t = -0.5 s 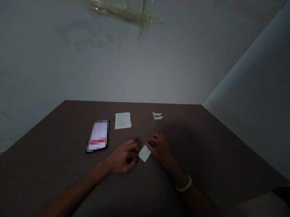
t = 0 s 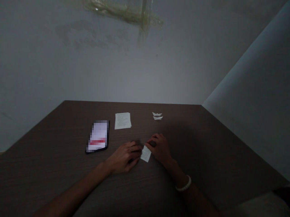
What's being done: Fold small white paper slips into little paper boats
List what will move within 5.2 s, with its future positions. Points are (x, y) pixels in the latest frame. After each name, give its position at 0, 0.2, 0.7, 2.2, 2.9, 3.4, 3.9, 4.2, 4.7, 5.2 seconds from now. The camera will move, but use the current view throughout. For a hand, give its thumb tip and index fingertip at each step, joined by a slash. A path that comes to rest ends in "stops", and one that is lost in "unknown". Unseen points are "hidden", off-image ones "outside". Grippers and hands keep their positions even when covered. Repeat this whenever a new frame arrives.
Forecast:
small folded white paper slip: (145, 154) (146, 154) (146, 153) (146, 153) (142, 152) (142, 147) stops
left hand: (139, 158)/(143, 157) (139, 160)/(143, 158) (140, 157)/(144, 155) (140, 158)/(142, 155) (140, 157)/(142, 146) (136, 148)/(138, 147) (136, 151)/(140, 151) (138, 153)/(140, 152) stops
right hand: (146, 144)/(148, 143) (147, 143)/(148, 143) (146, 144)/(147, 143) (152, 144)/(151, 144) (145, 149)/(146, 147) (145, 147)/(145, 147) (145, 150)/(142, 152) (144, 152)/(142, 153) (145, 153)/(143, 153) (145, 154)/(143, 155)

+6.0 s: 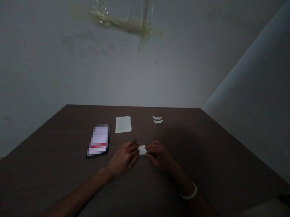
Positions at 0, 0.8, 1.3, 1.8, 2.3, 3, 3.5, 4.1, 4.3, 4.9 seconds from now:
small folded white paper slip: (142, 150) (142, 150) (141, 151) (141, 148) (141, 152) (141, 155) (140, 152) (138, 154) (140, 153) (143, 150)
left hand: (138, 156)/(140, 155) (138, 154)/(138, 155) (140, 157)/(140, 153) (136, 152)/(138, 140) (136, 150)/(137, 152) (137, 153)/(141, 154) (135, 152)/(139, 153) (133, 155)/(137, 154) (133, 153)/(136, 152) (135, 153)/(137, 150)
right hand: (147, 155)/(146, 157) (149, 151)/(145, 149) (148, 151)/(145, 149) (148, 149)/(147, 146) (145, 153)/(142, 152) (144, 155)/(140, 154) (148, 153)/(145, 152) (145, 156)/(142, 155) (148, 154)/(144, 153) (150, 152)/(147, 152)

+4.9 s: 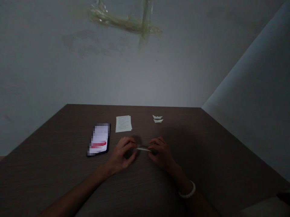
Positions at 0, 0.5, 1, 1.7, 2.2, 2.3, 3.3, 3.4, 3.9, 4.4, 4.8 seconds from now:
small folded white paper slip: (143, 149) (146, 148) (147, 150) (144, 149) (142, 151) (142, 151) (139, 155) stops
left hand: (135, 152)/(137, 149) (136, 153)/(141, 149) (135, 153)/(141, 150) (136, 151)/(139, 150) (135, 150)/(138, 150) (136, 150)/(139, 149) (141, 161)/(140, 156) (140, 161)/(140, 156) (140, 162)/(140, 156) (137, 158)/(140, 157) (138, 154)/(140, 156)
right hand: (150, 151)/(148, 151) (150, 151)/(149, 152) (150, 153)/(149, 153) (148, 153)/(148, 154) (145, 155)/(145, 155) (145, 155)/(144, 155) (146, 162)/(144, 154) (146, 162)/(144, 154) (145, 161)/(145, 154) (145, 159)/(144, 157) (146, 156)/(144, 156)

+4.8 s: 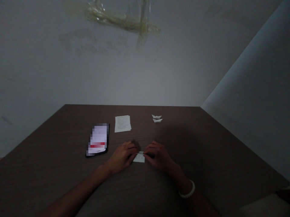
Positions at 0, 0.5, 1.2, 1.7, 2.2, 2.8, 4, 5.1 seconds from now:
small folded white paper slip: (139, 157) (139, 157) (143, 146) (144, 147) (143, 149) (143, 149) stops
right hand: (146, 155)/(144, 156) (143, 154)/(142, 153) (147, 148)/(148, 151) (149, 147)/(150, 149) (150, 147)/(151, 151) (147, 153)/(144, 148) (147, 155)/(144, 147) (143, 158)/(142, 151)

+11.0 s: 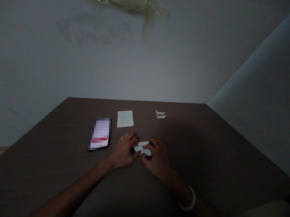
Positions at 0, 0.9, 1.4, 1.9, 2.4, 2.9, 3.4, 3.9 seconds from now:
left hand: (139, 151)/(137, 147) (138, 152)/(137, 146) (133, 148)/(135, 144) (128, 147)/(133, 144) (133, 144)/(134, 144) stops
right hand: (144, 154)/(143, 149) (145, 155)/(143, 149) (144, 155)/(143, 148) (144, 155)/(143, 149) (145, 154)/(144, 148) (143, 157)/(137, 153) (142, 158)/(133, 149) (141, 159)/(133, 149)

